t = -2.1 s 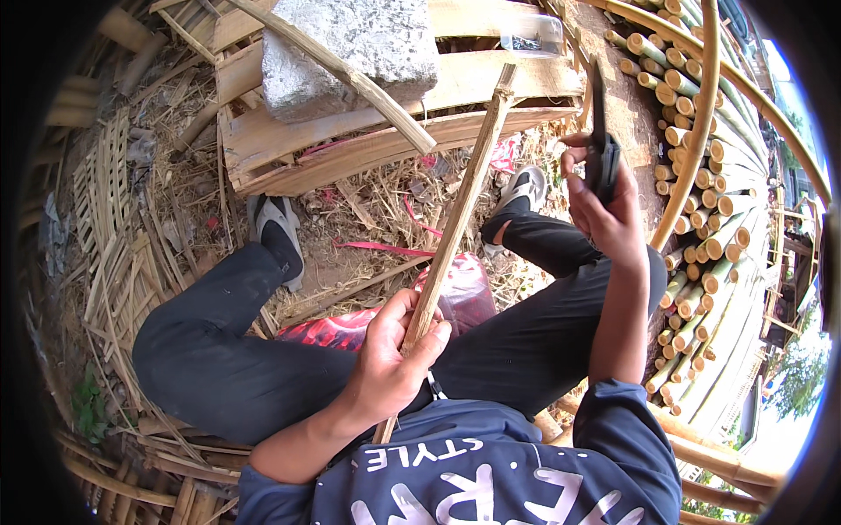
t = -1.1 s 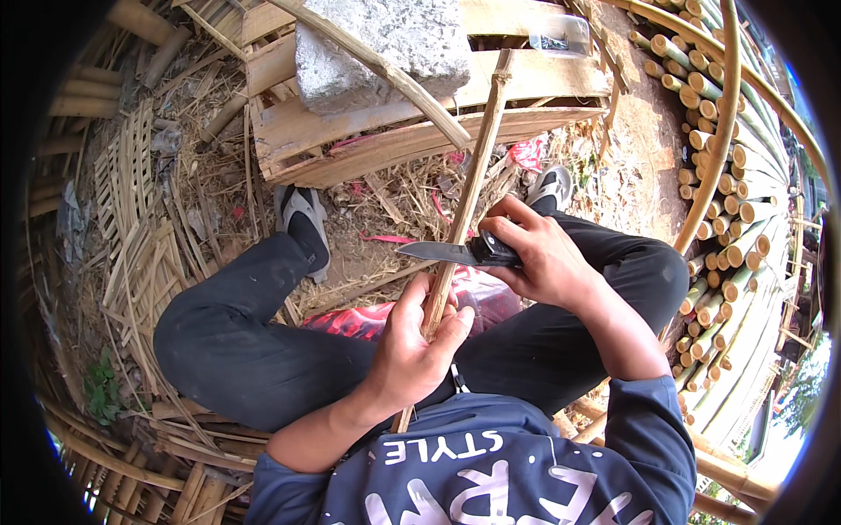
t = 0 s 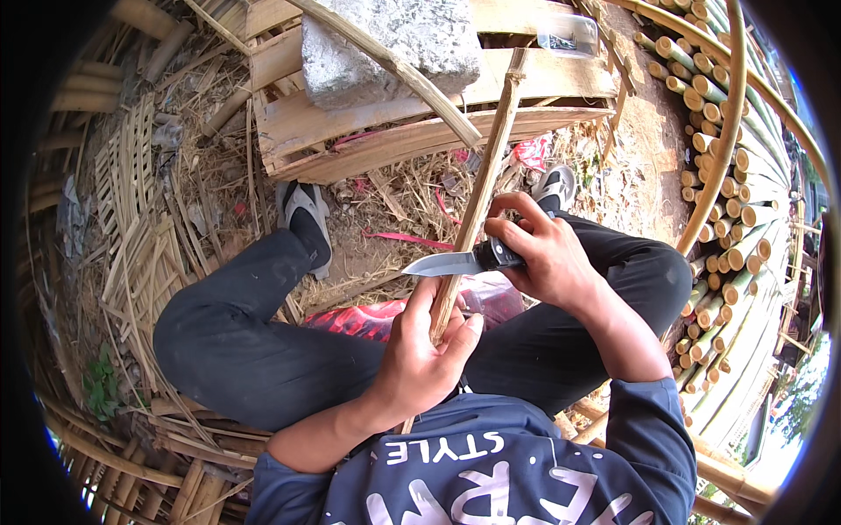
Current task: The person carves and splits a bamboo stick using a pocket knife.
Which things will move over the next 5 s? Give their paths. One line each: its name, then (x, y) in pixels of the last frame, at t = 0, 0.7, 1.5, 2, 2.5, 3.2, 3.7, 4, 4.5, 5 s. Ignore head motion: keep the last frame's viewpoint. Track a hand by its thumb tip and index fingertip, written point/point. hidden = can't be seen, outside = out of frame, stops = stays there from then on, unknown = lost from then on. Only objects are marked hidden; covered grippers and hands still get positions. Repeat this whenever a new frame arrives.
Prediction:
split bamboo stick: (467, 236) (488, 225) (478, 230) (506, 240) (519, 256) (518, 282) (256, 246) (178, 238) (266, 231) (305, 247)
black-handled pocket knife: (485, 257) (506, 246) (502, 227) (566, 183) (609, 153) (658, 148) (651, 158) (595, 167) (580, 164) (611, 158)
left hand: (475, 320)/(463, 304) (488, 340)/(469, 313) (485, 335)/(462, 312) (495, 348)/(475, 328) (501, 350)/(480, 321) (487, 315)/(507, 287) (214, 216)/(258, 164) (107, 258)/(124, 203) (174, 287)/(181, 249) (228, 302)/(220, 256)
right hand: (497, 261)/(482, 225) (519, 239)/(514, 209) (516, 237)/(515, 207) (563, 193)/(568, 166) (598, 155)/(613, 142) (632, 145)/(631, 135) (620, 157)/(605, 144) (566, 180)/(549, 175) (556, 179)/(535, 155) (583, 167)/(562, 150)

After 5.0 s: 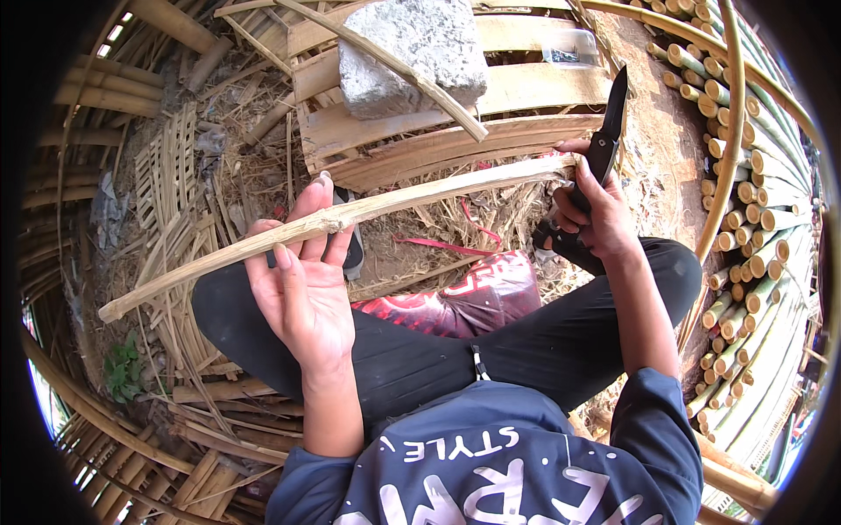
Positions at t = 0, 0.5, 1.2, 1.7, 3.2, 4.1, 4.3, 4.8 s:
split bamboo stick: (342, 215) (357, 216) (310, 196) (367, 212) (508, 196) (514, 218) (498, 223) (505, 226)
black-handled pocket knife: (603, 151) (613, 155) (565, 172) (603, 153) (532, 202) (568, 170) (526, 198) (545, 179)
left hand: (275, 251)/(274, 214) (300, 257)/(301, 207) (447, 258)/(420, 208) (360, 309)/(326, 259) (488, 274)/(480, 273) (480, 306)/(479, 298) (472, 299)/(473, 298) (471, 301)/(477, 316)
right hand: (579, 160)/(560, 148) (591, 160)/(582, 151) (550, 182)/(546, 188) (578, 157)/(577, 163) (540, 219)/(548, 192) (574, 182)/(581, 160) (547, 209)/(548, 186) (564, 186)/(567, 167)

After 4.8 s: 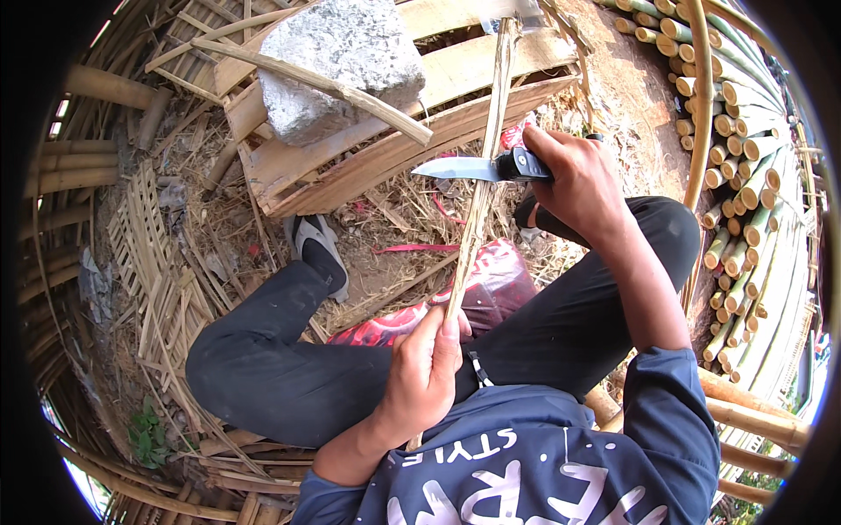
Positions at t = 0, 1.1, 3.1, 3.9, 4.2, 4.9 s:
split bamboo stick: (474, 230) (447, 237) (488, 244) (472, 236) (483, 233) (533, 234)
black-handled pocket knife: (510, 165) (474, 219) (545, 97) (521, 150) (541, 133) (631, 78)
left hand: (453, 322)/(465, 331) (442, 313)/(458, 319) (464, 334)/(468, 331) (462, 327)/(450, 292) (466, 333)/(454, 296) (481, 359)/(472, 326)
right hand: (533, 168)/(532, 147) (496, 216)/(498, 200) (564, 111)/(567, 97) (546, 164)/(546, 147) (567, 151)/(559, 127) (619, 74)/(628, 79)

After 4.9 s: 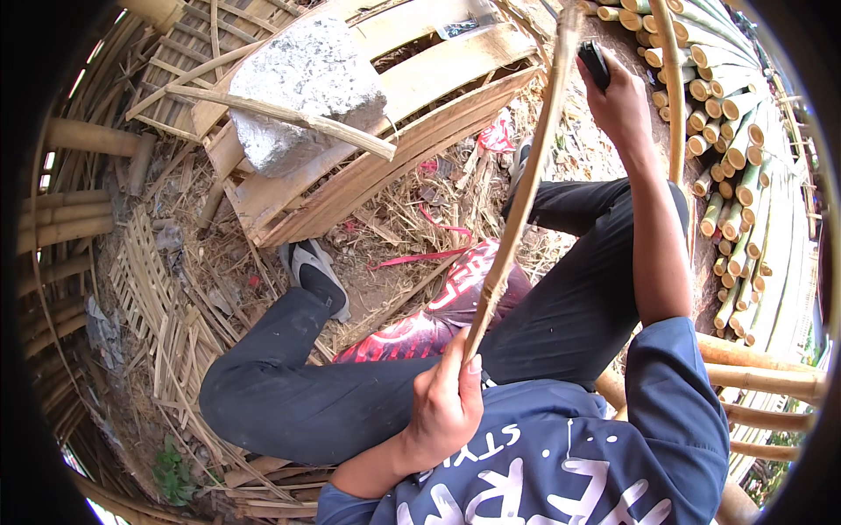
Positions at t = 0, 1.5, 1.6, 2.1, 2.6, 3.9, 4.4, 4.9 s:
split bamboo stick: (513, 230) (505, 230) (481, 229) (472, 226) (487, 239) (467, 242) stops
black-handled pocket knife: (593, 60) (619, 56) (630, 63) (504, 145) (530, 87) (501, 154) (489, 159) (496, 148)
left hand: (477, 359)/(464, 327) (471, 351)/(473, 340) (455, 341)/(461, 336) (455, 332)/(469, 345) (461, 339)/(475, 352) (453, 331)/(466, 344) (450, 334)/(463, 352) (453, 339)/(463, 355)
right hand: (580, 58)/(590, 62) (615, 59)/(621, 52) (613, 63)/(619, 62) (526, 152)/(525, 135) (552, 98)/(550, 85) (537, 161)/(523, 139) (515, 155)/(511, 139) (517, 140)/(513, 121)

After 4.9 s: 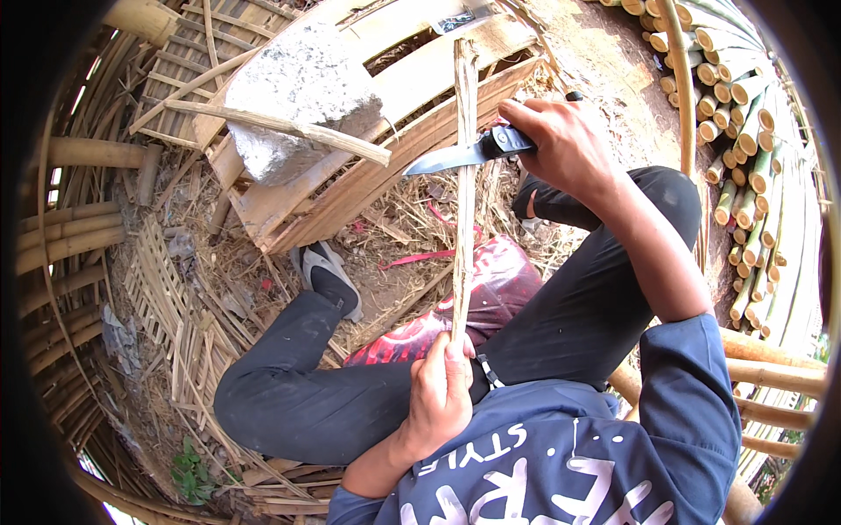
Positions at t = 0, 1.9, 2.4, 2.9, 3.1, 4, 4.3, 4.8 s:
split bamboo stick: (464, 239) (454, 239) (454, 241) (435, 239) (440, 244) (439, 244) (453, 247) (445, 245)
black-handled pocket knife: (493, 144) (487, 175) (481, 149) (489, 174) (458, 223) (464, 208) (486, 132) (493, 151)
left hand: (456, 344)/(468, 358) (449, 334)/(470, 345) (450, 337)/(471, 353) (432, 327)/(462, 341) (435, 324)/(463, 337) (438, 334)/(461, 346) (448, 340)/(470, 354) (446, 332)/(464, 338)
right hand: (514, 135)/(508, 116) (519, 168)/(505, 145) (510, 148)/(508, 135) (510, 173)/(503, 153) (488, 212)/(478, 194) (488, 193)/(478, 173) (517, 129)/(510, 112) (517, 153)/(508, 134)

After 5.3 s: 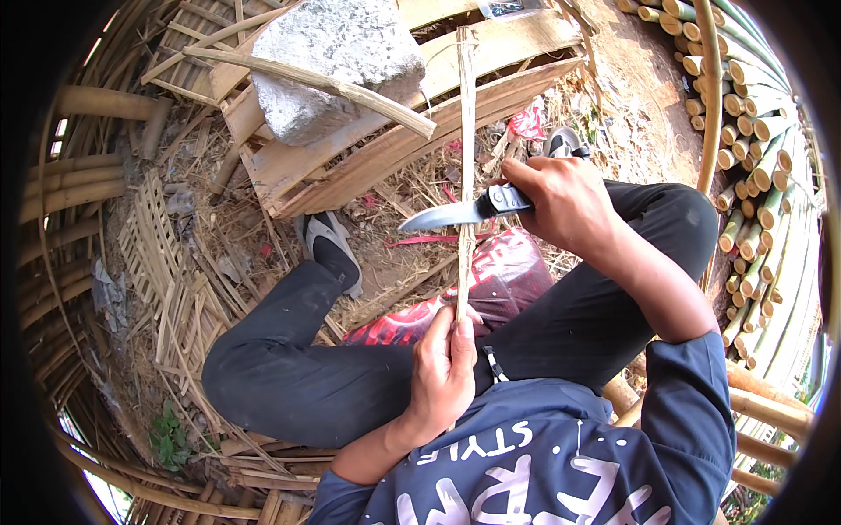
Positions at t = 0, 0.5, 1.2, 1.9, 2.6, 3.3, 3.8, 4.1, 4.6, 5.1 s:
split bamboo stick: (467, 230) (485, 231) (482, 226) (498, 230) (476, 232) (506, 234) (491, 232) (494, 229) (504, 235) (502, 236)
black-handled pocket knife: (489, 203) (553, 107) (518, 165) (634, 74) (502, 193) (567, 100) (596, 91) (526, 147) (550, 118) (549, 105)
left hand: (467, 323)/(475, 325) (477, 325)/(489, 331) (486, 333)/(477, 307) (486, 337)/(489, 316) (479, 325)/(478, 307) (495, 348)/(490, 325) (484, 331)/(495, 318) (487, 328)/(494, 315) (495, 336)/(496, 318) (494, 337)/(496, 319)
right hand: (518, 196)/(516, 177) (563, 122)/(563, 105) (544, 165)/(547, 149) (616, 75)/(619, 81) (530, 195)/(527, 182) (583, 115)/(575, 95) (581, 97)/(584, 93) (550, 153)/(548, 142) (570, 125)/(566, 115) (571, 109)/(556, 89)

